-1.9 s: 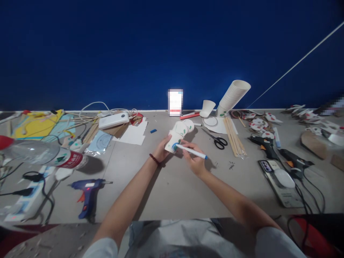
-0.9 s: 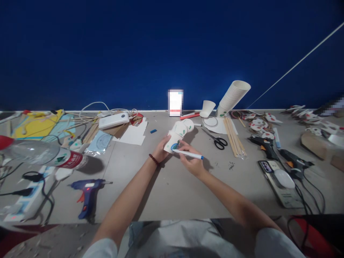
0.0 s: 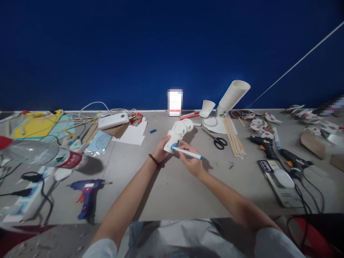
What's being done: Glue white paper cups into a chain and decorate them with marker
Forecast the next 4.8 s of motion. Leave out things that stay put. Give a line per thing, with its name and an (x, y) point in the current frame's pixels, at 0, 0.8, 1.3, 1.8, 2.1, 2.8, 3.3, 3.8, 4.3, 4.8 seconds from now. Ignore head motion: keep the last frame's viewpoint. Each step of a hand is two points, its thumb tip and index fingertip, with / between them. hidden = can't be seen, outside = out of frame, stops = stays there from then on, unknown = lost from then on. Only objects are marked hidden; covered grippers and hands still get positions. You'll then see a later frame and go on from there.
chain of decorated white paper cups: (177, 133) (177, 134) (177, 133) (177, 133) (177, 133) (177, 133) (175, 131) (168, 128) stops

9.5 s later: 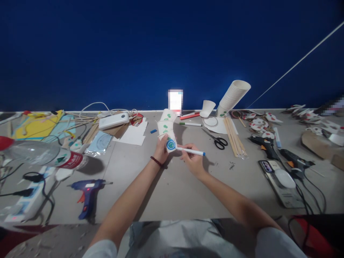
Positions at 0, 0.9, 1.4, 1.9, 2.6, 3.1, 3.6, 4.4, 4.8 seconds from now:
chain of decorated white paper cups: (167, 129) (172, 133) (176, 137) stops
left hand: (169, 133)/(170, 133) (163, 130)/(174, 135) (169, 132)/(178, 136) (168, 131)/(180, 136) (169, 133)/(179, 136) (169, 132)/(179, 136) (168, 133)/(179, 137) (170, 132)/(180, 137) (171, 134)/(178, 137)
right hand: (181, 149)/(181, 149) (187, 146)/(189, 144) (185, 149)/(186, 147) stops

